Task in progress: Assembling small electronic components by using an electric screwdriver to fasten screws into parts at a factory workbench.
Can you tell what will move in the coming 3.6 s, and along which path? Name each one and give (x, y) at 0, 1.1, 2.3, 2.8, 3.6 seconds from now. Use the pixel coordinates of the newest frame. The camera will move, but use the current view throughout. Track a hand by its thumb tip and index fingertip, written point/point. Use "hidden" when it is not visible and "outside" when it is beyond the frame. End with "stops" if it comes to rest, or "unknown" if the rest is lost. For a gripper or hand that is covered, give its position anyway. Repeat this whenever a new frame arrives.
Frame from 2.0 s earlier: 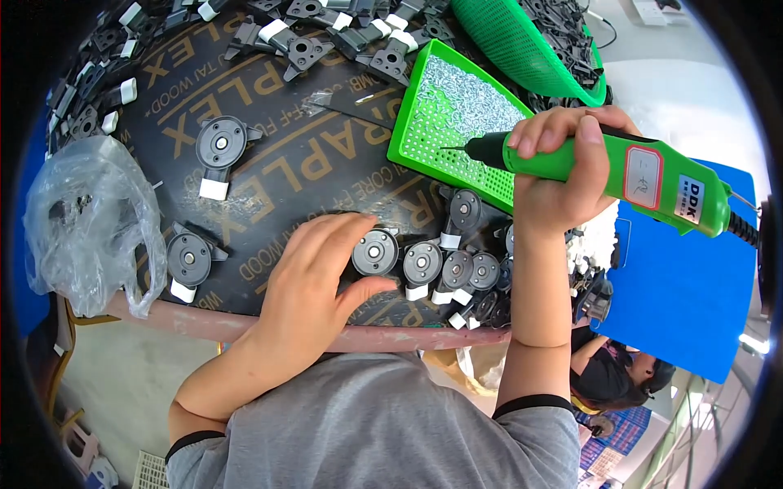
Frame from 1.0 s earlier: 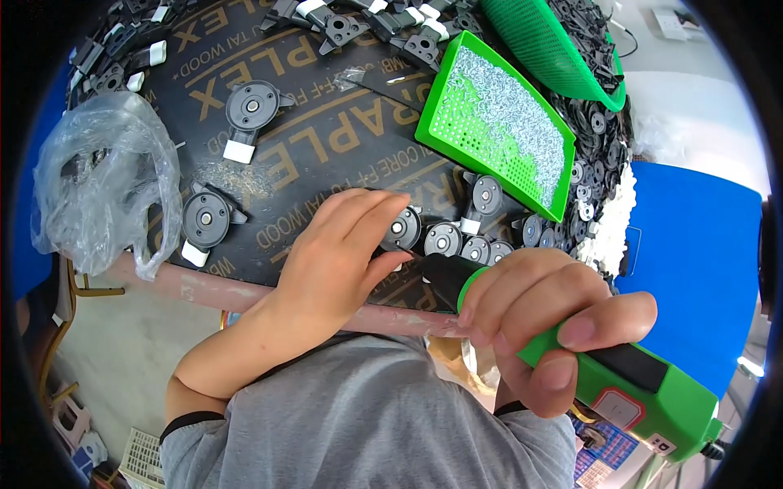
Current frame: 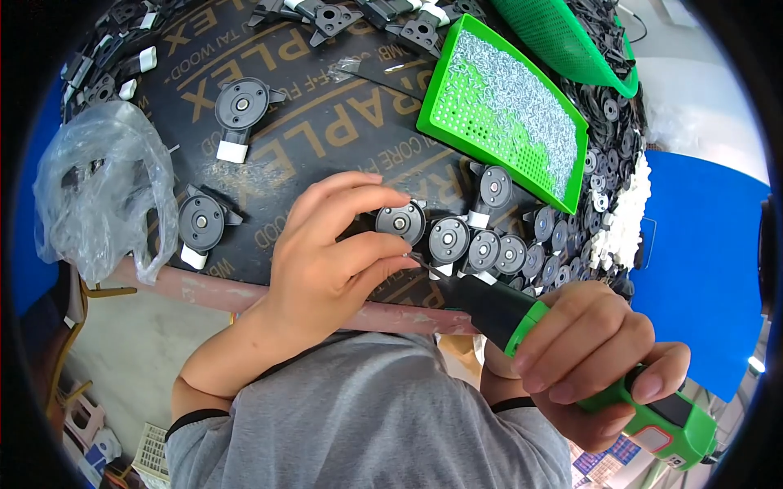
green electric screwdriver: (581, 373) (574, 373) (656, 167) (563, 382) (588, 362)
round black part with white tab: (400, 222) (393, 224) (415, 207) stops
round black part with white tab: (201, 221) (201, 221) (365, 251) (369, 251) (375, 251)
left hand: (397, 265)/(398, 247) (396, 254)/(400, 194) (368, 285)/(358, 222) (380, 276)/(378, 222) (380, 279)/(378, 223)
right hand: (609, 432)/(653, 384) (532, 390)/(574, 329) (629, 112)/(636, 97) (540, 436)/(614, 375) (518, 392)/(580, 330)

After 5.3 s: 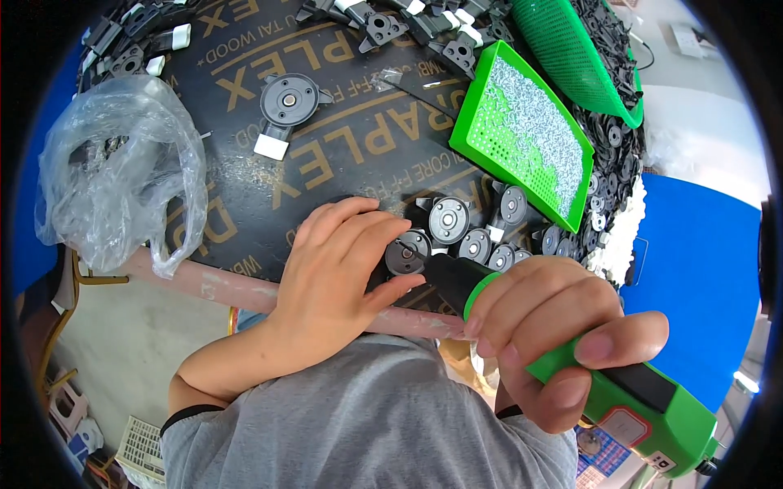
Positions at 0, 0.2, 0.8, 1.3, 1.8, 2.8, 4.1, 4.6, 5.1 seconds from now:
green electric screwdriver: (581, 367) (581, 369) (645, 182) (642, 176) (578, 382) (648, 318) (605, 343) (602, 336) (661, 212)
round black part with white tab: (407, 253) (405, 252) (402, 244) (403, 244) (408, 243) (422, 260) stops
round black part with white tab: (289, 101) (289, 101) (289, 101) (289, 101) (289, 101) (289, 101) (384, 230) stops
left hand: (405, 282)/(401, 225) (404, 281)/(399, 224) (403, 272)/(397, 206) (403, 273)/(398, 207) (400, 271)/(407, 209) (355, 223)/(380, 139) (385, 264)/(396, 202) (387, 259)/(400, 203) (398, 269)/(399, 185)
right hand: (553, 409)/(596, 350) (534, 403)/(583, 345) (651, 144)/(656, 131) (640, 135)/(643, 123) (575, 430)/(618, 386) (680, 352)/(690, 312) (582, 418)/(638, 331) (467, 343)/(542, 314) (675, 191)/(679, 158)

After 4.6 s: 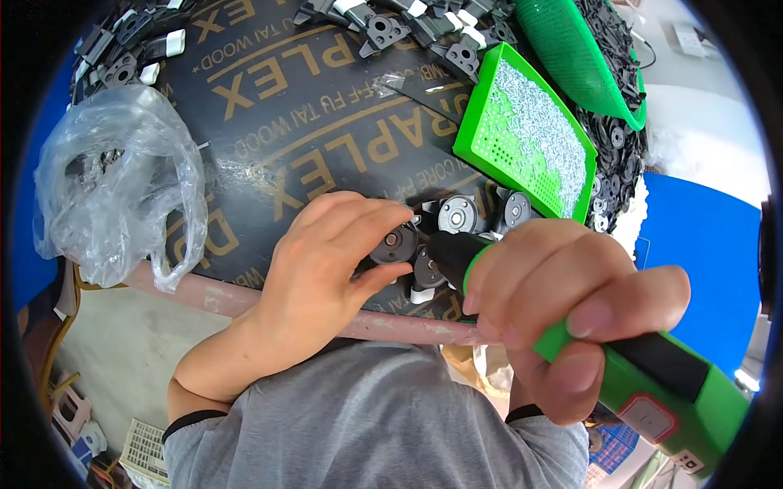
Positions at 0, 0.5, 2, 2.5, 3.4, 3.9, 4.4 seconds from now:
green electric screwdriver: (606, 361) (661, 228) (599, 356) (602, 345) (641, 223) (635, 342) (601, 350)
round black part with white tab: (393, 241) (390, 236) (393, 235) (395, 231) (375, 217) (389, 216) (391, 215)
left hand: (391, 269)/(403, 213) (401, 279)/(402, 194) (392, 264)/(395, 202) (392, 260)/(392, 201) (376, 247)/(380, 178) (389, 246)/(395, 177) (384, 250)/(400, 178)
right hand: (473, 365)/(549, 339) (682, 205)/(687, 171) (559, 417)/(602, 332) (488, 348)/(566, 300) (639, 178)/(651, 155) (678, 380)/(713, 319) (590, 406)/(634, 319)

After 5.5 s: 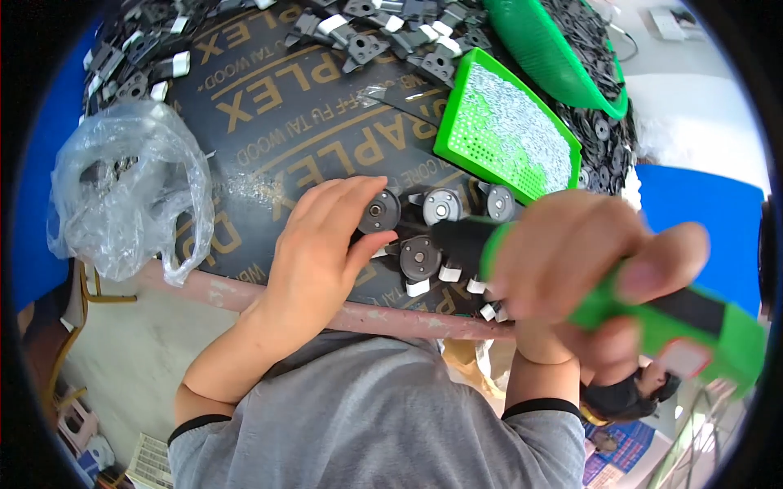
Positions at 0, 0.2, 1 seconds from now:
green electric screwdriver: (612, 300) (666, 250) (651, 293)
round black part with white tab: (442, 208) (442, 208) (468, 224)
round black part with white tab: (420, 258) (420, 258) (439, 264)
round black part with white tab: (378, 210) (360, 201) (433, 198)
left hand: (382, 239)/(384, 184) (366, 227)/(356, 171) (438, 297)/(468, 218)
right hand: (615, 361)/(644, 288) (706, 250)/(689, 197) (472, 296)/(546, 252)

